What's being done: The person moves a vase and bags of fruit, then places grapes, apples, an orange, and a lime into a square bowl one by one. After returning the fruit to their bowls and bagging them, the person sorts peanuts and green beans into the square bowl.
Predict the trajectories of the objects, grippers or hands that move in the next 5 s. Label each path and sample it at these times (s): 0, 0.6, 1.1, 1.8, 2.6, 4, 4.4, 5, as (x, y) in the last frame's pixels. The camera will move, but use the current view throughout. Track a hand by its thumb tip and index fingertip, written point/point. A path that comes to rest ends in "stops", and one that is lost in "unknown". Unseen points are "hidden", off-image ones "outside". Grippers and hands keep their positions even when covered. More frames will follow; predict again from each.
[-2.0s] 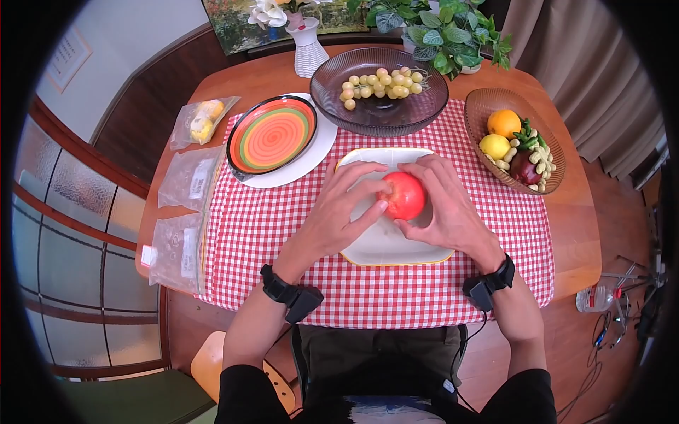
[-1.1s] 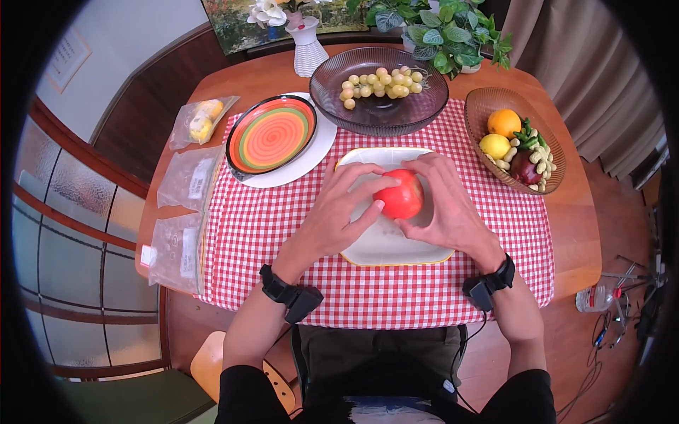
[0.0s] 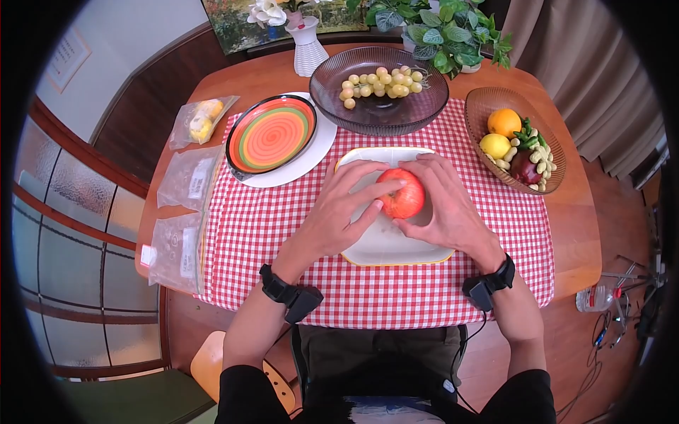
bright red apple: (401, 194) (401, 195) (394, 194) (392, 193) (388, 195) (402, 196) (391, 187) (390, 208)
left hand: (376, 207)/(393, 184) (382, 210)/(386, 184) (376, 208)/(389, 183) (378, 209)/(389, 181) (385, 218)/(387, 180) (388, 228)/(395, 179) (388, 223)/(380, 168) (381, 238)/(389, 187)
right hand: (400, 220)/(405, 167) (399, 220)/(406, 169) (400, 215)/(413, 168) (413, 201)/(431, 179) (398, 219)/(404, 172) (397, 226)/(409, 168) (406, 218)/(417, 162) (422, 188)/(428, 149)

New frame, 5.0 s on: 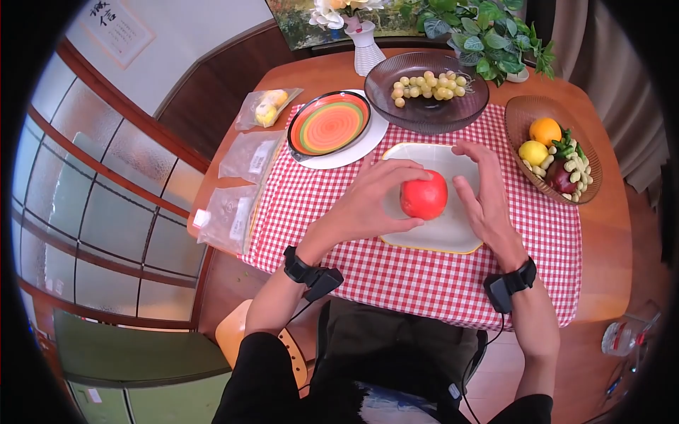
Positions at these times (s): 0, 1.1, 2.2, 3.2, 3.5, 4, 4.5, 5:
bright red apple: (423, 195) (326, 120) (339, 125) stops
dark red apple: (561, 177) (561, 177) (560, 178) (564, 133) (447, 177) (432, 194) stops
left hand: (412, 223)/(423, 176) (335, 125)/(313, 102) (397, 180)/(396, 162) (400, 183)/(403, 166) (404, 195)/(411, 168) (411, 208)/(418, 172) stops
right hand: (453, 181)/(461, 145) (450, 180)/(460, 149) (563, 178)/(559, 168) (562, 155)/(569, 113) (459, 199)/(457, 153) (435, 215)/(435, 169) stops

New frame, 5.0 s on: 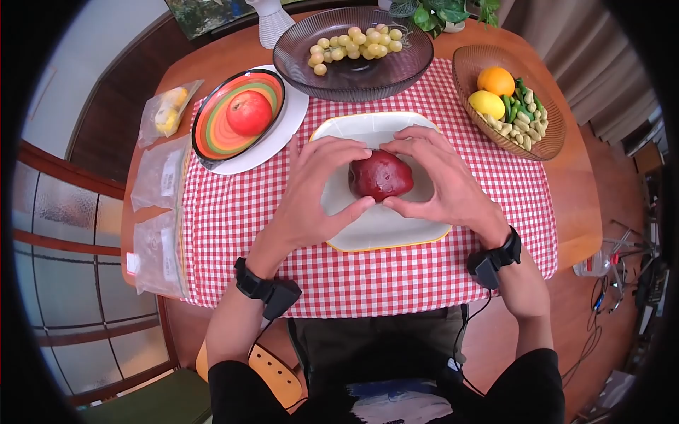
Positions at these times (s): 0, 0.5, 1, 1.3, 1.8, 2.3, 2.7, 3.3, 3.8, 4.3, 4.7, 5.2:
dark red apple: (381, 176) (387, 172) (381, 173) (380, 173) (382, 170) (387, 169) (380, 172) (352, 169) (359, 179) (260, 136) (194, 135) (212, 133)
left hand: (363, 200)/(364, 153) (360, 196)/(368, 163) (354, 193)/(365, 162) (356, 192)/(355, 165) (351, 187)/(357, 163) (357, 195)/(370, 165) (366, 204)/(364, 167) (355, 203)/(341, 142) (357, 213)/(354, 146) (270, 169)/(229, 115) (207, 145)/(176, 134) (221, 147)/(195, 150)
right hand: (390, 206)/(388, 150) (393, 203)/(392, 143) (390, 201)/(390, 143) (392, 201)/(392, 147) (395, 198)/(395, 142) (392, 200)/(395, 141) (391, 203)/(384, 144) (402, 186)/(404, 132) (409, 172)/(413, 131) (413, 167)/(416, 131) (412, 168)/(415, 132) (463, 133)/(469, 107)

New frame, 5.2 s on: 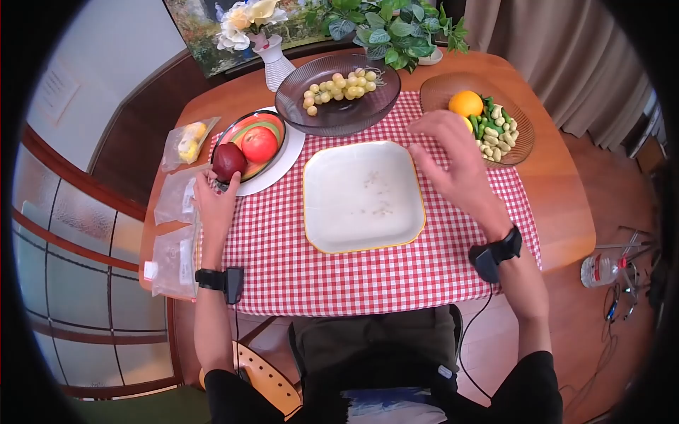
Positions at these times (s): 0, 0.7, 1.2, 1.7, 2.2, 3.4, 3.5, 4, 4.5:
yellow lemon: (467, 124) (455, 125) (454, 96) (358, 190) stops
left hand: (235, 173)/(214, 174) (237, 178)/(222, 185) (253, 187)/(237, 180) (345, 208)/(340, 185) (345, 212)/(339, 183) (348, 213)/(345, 190) (347, 211)/(345, 190) (338, 207)/(355, 191) (337, 206)/(349, 190)
right hand: (414, 150)/(416, 129) (465, 137)/(453, 113) (460, 115)/(454, 85) (373, 206)/(359, 177) (371, 211)/(363, 181) (369, 213)/(365, 181) (370, 212)/(363, 180) (368, 211)/(366, 176) (369, 213)/(364, 173)

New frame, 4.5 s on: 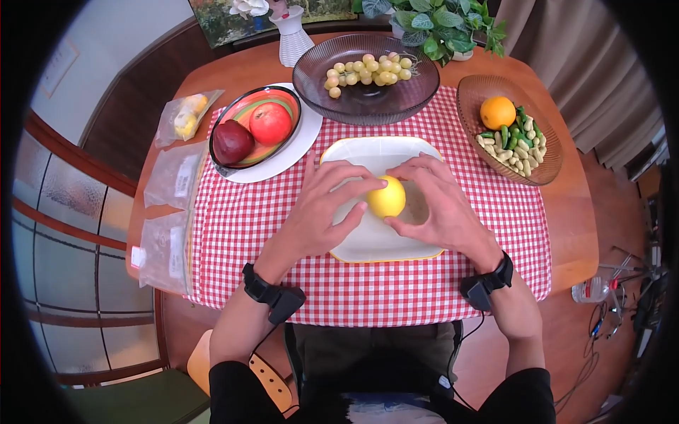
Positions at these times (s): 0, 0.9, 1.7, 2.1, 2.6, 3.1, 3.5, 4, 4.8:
yellow lemon: (386, 197) (384, 199) (401, 197) (400, 201) (391, 197) (390, 199) (379, 199) (364, 180) (270, 89)
left hand: (358, 207)/(374, 191) (355, 213)/(382, 188) (357, 216)/(377, 192) (365, 222)/(385, 195) (370, 223)/(382, 190) (373, 223)/(378, 184) (365, 222)/(371, 182) (356, 203)/(356, 161) (275, 94)/(256, 79)
right hand: (394, 219)/(395, 175) (395, 217)/(395, 180) (394, 217)/(392, 178) (393, 218)/(390, 184) (391, 218)/(401, 183) (392, 223)/(399, 186) (412, 199)/(418, 168) (423, 185)/(433, 162) (422, 184)/(432, 164)

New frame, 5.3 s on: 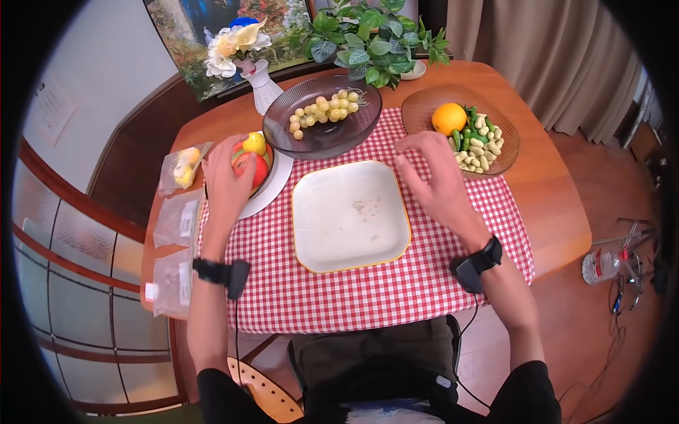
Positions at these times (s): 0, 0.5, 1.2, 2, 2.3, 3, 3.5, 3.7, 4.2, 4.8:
orange: (449, 119) (446, 121) (417, 105) (340, 213) (342, 212) (343, 210) (343, 207) (342, 207) (343, 201) (349, 203)
left hand: (251, 156)/(244, 138) (305, 203)/(308, 192) (313, 211)/(315, 197) (336, 233)/(328, 198) (336, 233)/(327, 196) (334, 231)/(328, 196) (331, 225)/(329, 198) (327, 221)/(329, 198) (319, 220)/(333, 200) (311, 223)/(326, 197)
right hand: (399, 164)/(404, 148) (449, 136)/(439, 106) (413, 125)/(415, 82) (358, 232)/(343, 189) (356, 232)/(346, 192) (353, 232)/(344, 188) (354, 229)/(346, 185) (354, 229)/(348, 185) (354, 224)/(348, 180) (353, 223)/(352, 180)

